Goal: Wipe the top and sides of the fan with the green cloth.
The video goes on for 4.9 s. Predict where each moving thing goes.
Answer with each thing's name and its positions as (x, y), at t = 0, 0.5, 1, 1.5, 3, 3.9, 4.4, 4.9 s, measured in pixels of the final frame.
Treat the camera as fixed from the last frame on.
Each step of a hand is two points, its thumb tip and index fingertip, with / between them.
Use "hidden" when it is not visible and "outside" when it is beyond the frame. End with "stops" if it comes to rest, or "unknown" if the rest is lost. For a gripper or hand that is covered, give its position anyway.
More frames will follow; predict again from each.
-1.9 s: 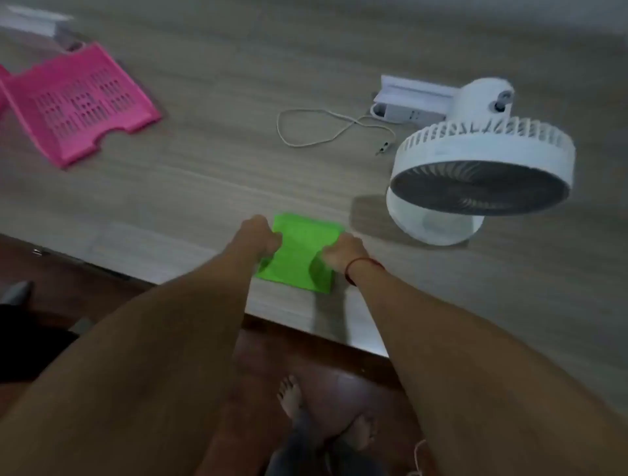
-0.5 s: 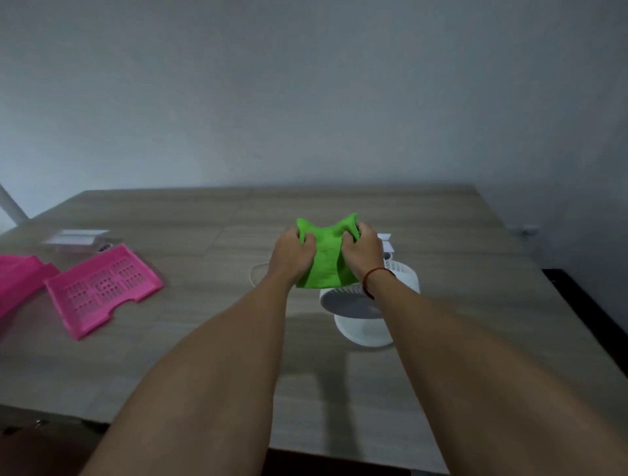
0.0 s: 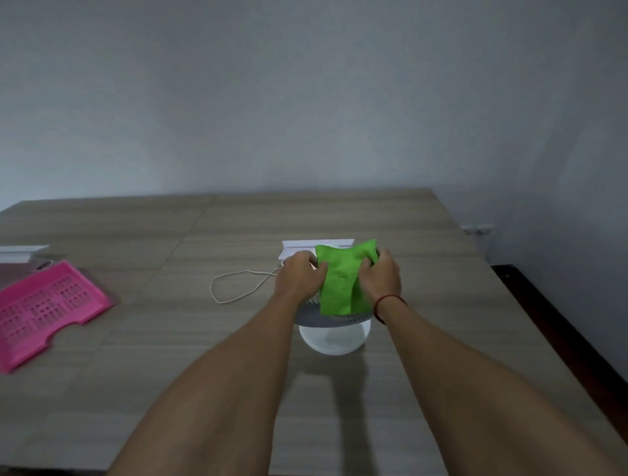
green cloth: (345, 279) (342, 286) (353, 289) (362, 281) (365, 289) (330, 273) (302, 274) (300, 272)
white desk fan: (335, 309) (328, 294) (328, 297) (332, 296) (329, 286) (328, 286) (321, 282) (320, 283)
left hand: (324, 262)/(319, 274) (309, 270)/(308, 266) (308, 275)/(312, 282) (304, 274)/(308, 281) (302, 264)/(306, 273) (324, 255)/(307, 265) (278, 262)/(268, 256) (312, 262)/(299, 247)
right hand: (368, 260)/(372, 252) (321, 278)/(344, 254) (350, 274)/(354, 266) (368, 274)/(360, 270) (370, 272)/(357, 279) (346, 260)/(348, 271) (333, 243)/(330, 247) (332, 258)/(327, 263)

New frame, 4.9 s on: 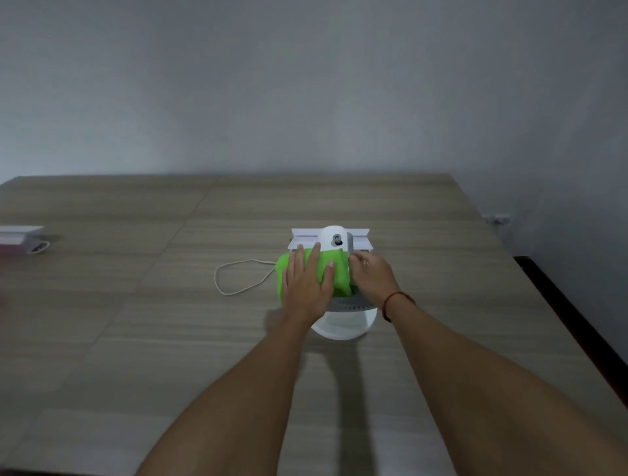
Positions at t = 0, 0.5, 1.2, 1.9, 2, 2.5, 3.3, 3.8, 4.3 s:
green cloth: (316, 273) (311, 276) (311, 273) (310, 264) (311, 265) (303, 292) (335, 255) (331, 255) (343, 254)
white desk fan: (339, 287) (338, 287) (338, 285) (340, 275) (340, 274) (337, 271) (343, 274) stops
left hand: (331, 262)/(315, 244) (326, 270)/(313, 250) (329, 272)/(320, 248) (322, 251)/(309, 243) (322, 250)/(312, 241) (296, 266)/(318, 272) (342, 256)/(339, 232) (312, 249)/(306, 259) (336, 242)/(321, 252)
right hand: (353, 258)/(346, 263) (354, 258)/(351, 274) (358, 257)/(351, 267) (361, 247)/(354, 253) (361, 250)/(354, 253) (367, 245)/(358, 248) (366, 241)/(361, 257) (342, 245)/(346, 249) (349, 241)/(357, 235)

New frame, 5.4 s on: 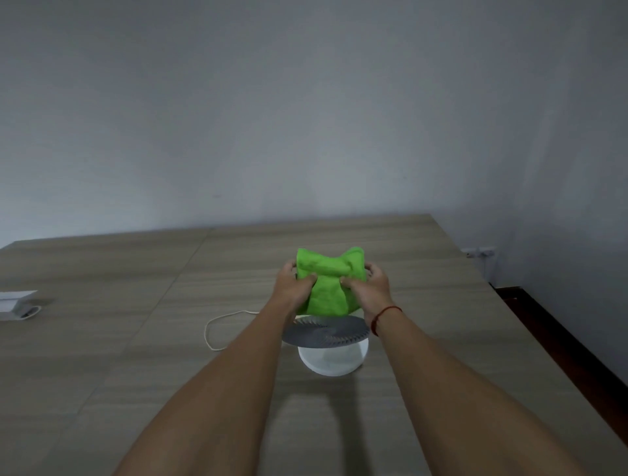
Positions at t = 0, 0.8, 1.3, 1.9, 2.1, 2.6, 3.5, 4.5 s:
green cloth: (330, 282) (330, 304) (327, 298) (328, 296) (342, 291) (338, 290) (330, 298) (355, 304)
white desk fan: (329, 324) (323, 316) (321, 314) (322, 313) (325, 310) (321, 312) (320, 313) (326, 314)
left hand: (314, 278)/(307, 266) (297, 292)/(299, 287) (295, 290)/(300, 301) (294, 290)/(298, 296) (299, 290)/(302, 293) (290, 292)/(294, 296) (293, 292)/(300, 297) (357, 285)/(348, 282)
right hand: (340, 284)/(352, 267) (323, 293)/(329, 281) (328, 286)/(329, 283) (324, 286)/(328, 286) (351, 282)/(346, 288) (347, 283)/(339, 287) (323, 287)/(322, 277) (367, 308)/(361, 309)

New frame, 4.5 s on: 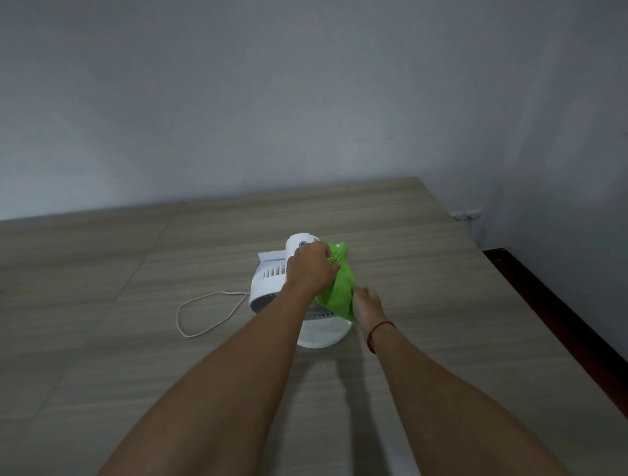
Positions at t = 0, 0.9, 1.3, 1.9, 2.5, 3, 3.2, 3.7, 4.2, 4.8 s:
green cloth: (339, 283) (323, 250) (298, 273) (290, 272) (264, 281) (287, 276) (297, 275) (308, 283) (304, 306) (295, 359)
left hand: (339, 261)/(329, 259) (305, 219)/(308, 233) (270, 253)/(276, 252) (257, 255)/(250, 240) (254, 286)/(264, 287) (254, 288)/(262, 294) (260, 263)/(269, 290) (292, 267)/(292, 277) (285, 303)/(288, 290) (272, 352)/(273, 351)
right hand: (352, 287)/(346, 288) (331, 243)/(327, 241) (308, 259)/(313, 259) (307, 254)/(320, 237) (258, 287)/(264, 280) (287, 273)/(290, 260) (296, 271)/(304, 252) (318, 264)/(328, 278) (300, 289)/(303, 297) (298, 348)/(302, 341)

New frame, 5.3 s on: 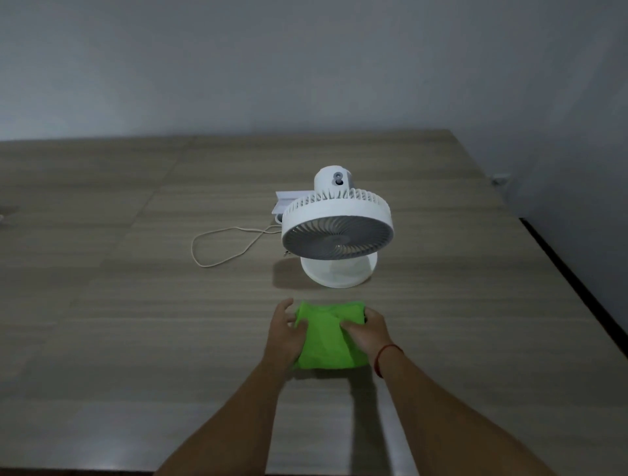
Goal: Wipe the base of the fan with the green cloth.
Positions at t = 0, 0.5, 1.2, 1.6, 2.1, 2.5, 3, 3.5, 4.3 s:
green cloth: (331, 336) (331, 347) (330, 347) (330, 347) (330, 347) (330, 347) (329, 364) (337, 355) (333, 329)
white desk fan: (338, 227) (338, 227) (336, 238) (337, 228) (324, 256) (323, 284) (323, 298) (323, 298) (325, 268)
left hand: (303, 322)/(292, 302) (306, 337)/(298, 314) (305, 271)/(301, 266) (309, 266)/(303, 257) (295, 291)/(294, 284) (289, 315)/(282, 308) (312, 372)/(305, 370) (320, 369)/(314, 357) (301, 321)/(290, 314)
right hand: (344, 326)/(342, 317) (350, 336)/(354, 326) (379, 274)/(376, 268) (374, 261)/(380, 252) (361, 296)/(368, 278) (363, 319)/(372, 299) (339, 382)/(348, 386) (352, 365)/(350, 348) (338, 337)/(342, 342)

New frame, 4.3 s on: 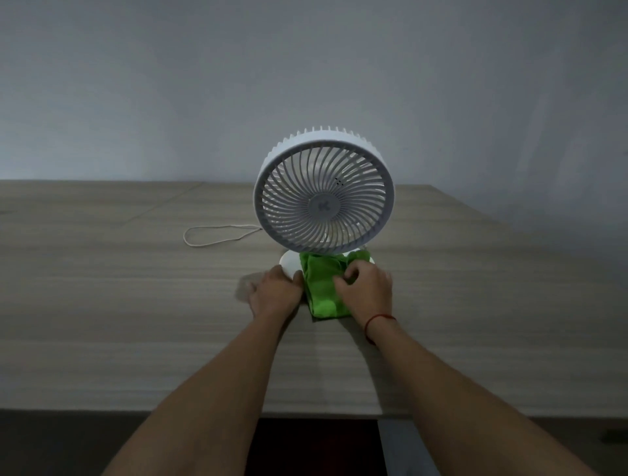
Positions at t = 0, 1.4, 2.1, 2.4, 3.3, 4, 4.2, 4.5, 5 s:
green cloth: (332, 284) (361, 265) (344, 295) (353, 285) (340, 293) (353, 288) (342, 299) (363, 284) (326, 302)
left hand: (296, 270)/(284, 274) (298, 269)/(283, 267) (295, 289)/(279, 295) (295, 288)/(278, 295) (297, 290)/(270, 287) (296, 291)/(270, 282) (297, 294)/(270, 285) (297, 293)/(271, 285) (284, 289)/(273, 301)
right hand: (339, 277)/(343, 281) (351, 259)/(353, 268) (336, 292)/(338, 282) (336, 283)/(338, 275) (321, 292)/(322, 276) (336, 284)/(337, 277) (320, 301)/(316, 283) (352, 281)/(354, 271) (338, 275)/(338, 273)

